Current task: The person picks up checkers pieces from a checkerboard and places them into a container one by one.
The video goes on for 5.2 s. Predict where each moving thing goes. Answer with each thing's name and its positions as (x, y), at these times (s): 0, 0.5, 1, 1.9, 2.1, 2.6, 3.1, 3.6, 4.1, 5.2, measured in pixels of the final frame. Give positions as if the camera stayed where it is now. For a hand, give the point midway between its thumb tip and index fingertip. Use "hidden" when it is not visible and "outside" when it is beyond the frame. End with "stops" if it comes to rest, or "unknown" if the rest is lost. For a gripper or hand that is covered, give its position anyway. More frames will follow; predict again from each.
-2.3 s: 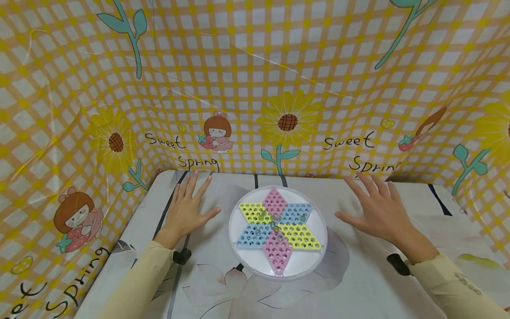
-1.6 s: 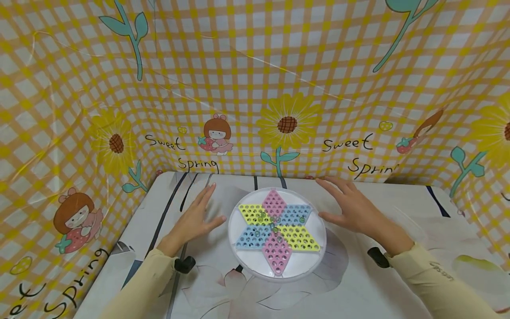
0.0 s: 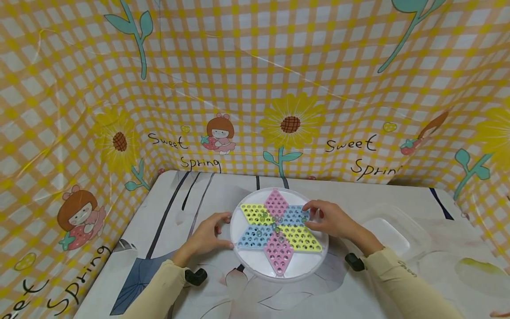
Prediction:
green glass marble: (304, 220) (305, 219) (304, 220) (305, 216) (306, 210) (305, 206) (315, 204) (341, 207) (367, 209) (373, 215)
right hand: (317, 217) (317, 221) (317, 221) (318, 216) (319, 211) (318, 207) (327, 204) (352, 207) (378, 210) (386, 215)

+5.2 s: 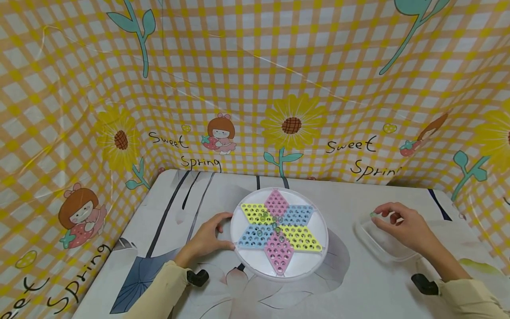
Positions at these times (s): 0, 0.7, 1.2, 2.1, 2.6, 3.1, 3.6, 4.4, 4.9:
green glass marble: (373, 215) (373, 227) stops
right hand: (385, 215) (383, 211) (382, 210) (371, 201) (359, 193) (345, 188) (323, 188) (305, 196) (296, 202)

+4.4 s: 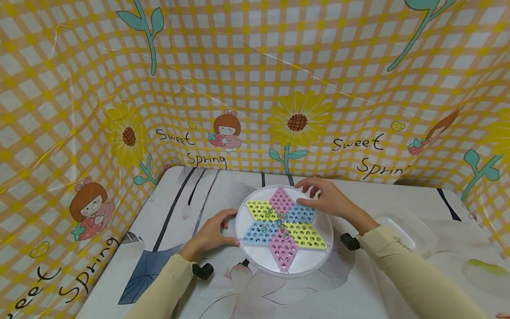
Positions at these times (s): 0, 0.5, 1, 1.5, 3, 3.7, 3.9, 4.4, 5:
clear glass marble: (282, 216) (282, 216) (282, 216) (283, 216) (283, 216) (286, 212) (286, 211) (290, 208) (305, 203)
right hand: (310, 194) (301, 200) (296, 211) (297, 216) (299, 216) (300, 213) (300, 213) (303, 209) (318, 205)

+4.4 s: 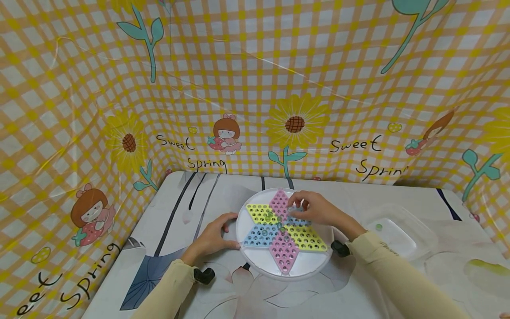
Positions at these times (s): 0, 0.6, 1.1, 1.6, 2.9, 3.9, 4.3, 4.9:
clear glass marble: (289, 210) (304, 205) (323, 205) (349, 208) (378, 216) (378, 219) (373, 227) (373, 227)
right hand: (303, 210) (317, 206) (335, 208) (359, 210) (388, 217) (387, 218) (386, 216) (379, 212)

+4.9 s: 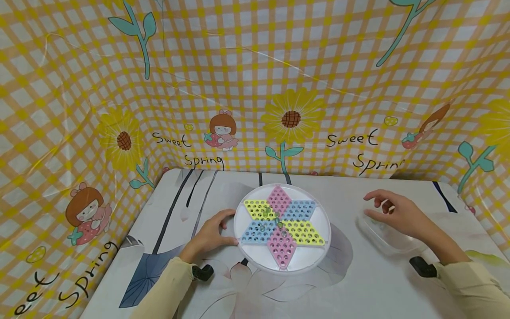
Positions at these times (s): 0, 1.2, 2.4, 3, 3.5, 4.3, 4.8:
right hand: (375, 206) (334, 203) (303, 219) (298, 230) stops

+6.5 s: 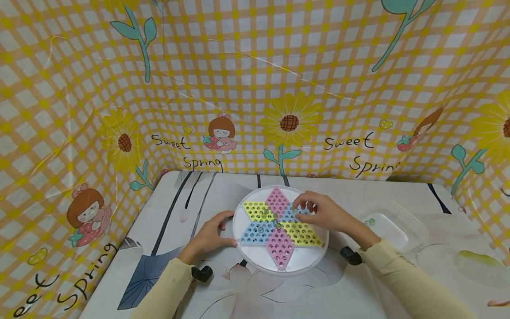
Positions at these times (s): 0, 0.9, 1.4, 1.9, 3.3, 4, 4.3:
clear glass marble: (296, 211) (336, 203) (361, 204) (378, 209) (377, 217) (378, 223) (378, 223)
right hand: (308, 213) (347, 205) (371, 206) (388, 211) (387, 218) (386, 214) (385, 210)

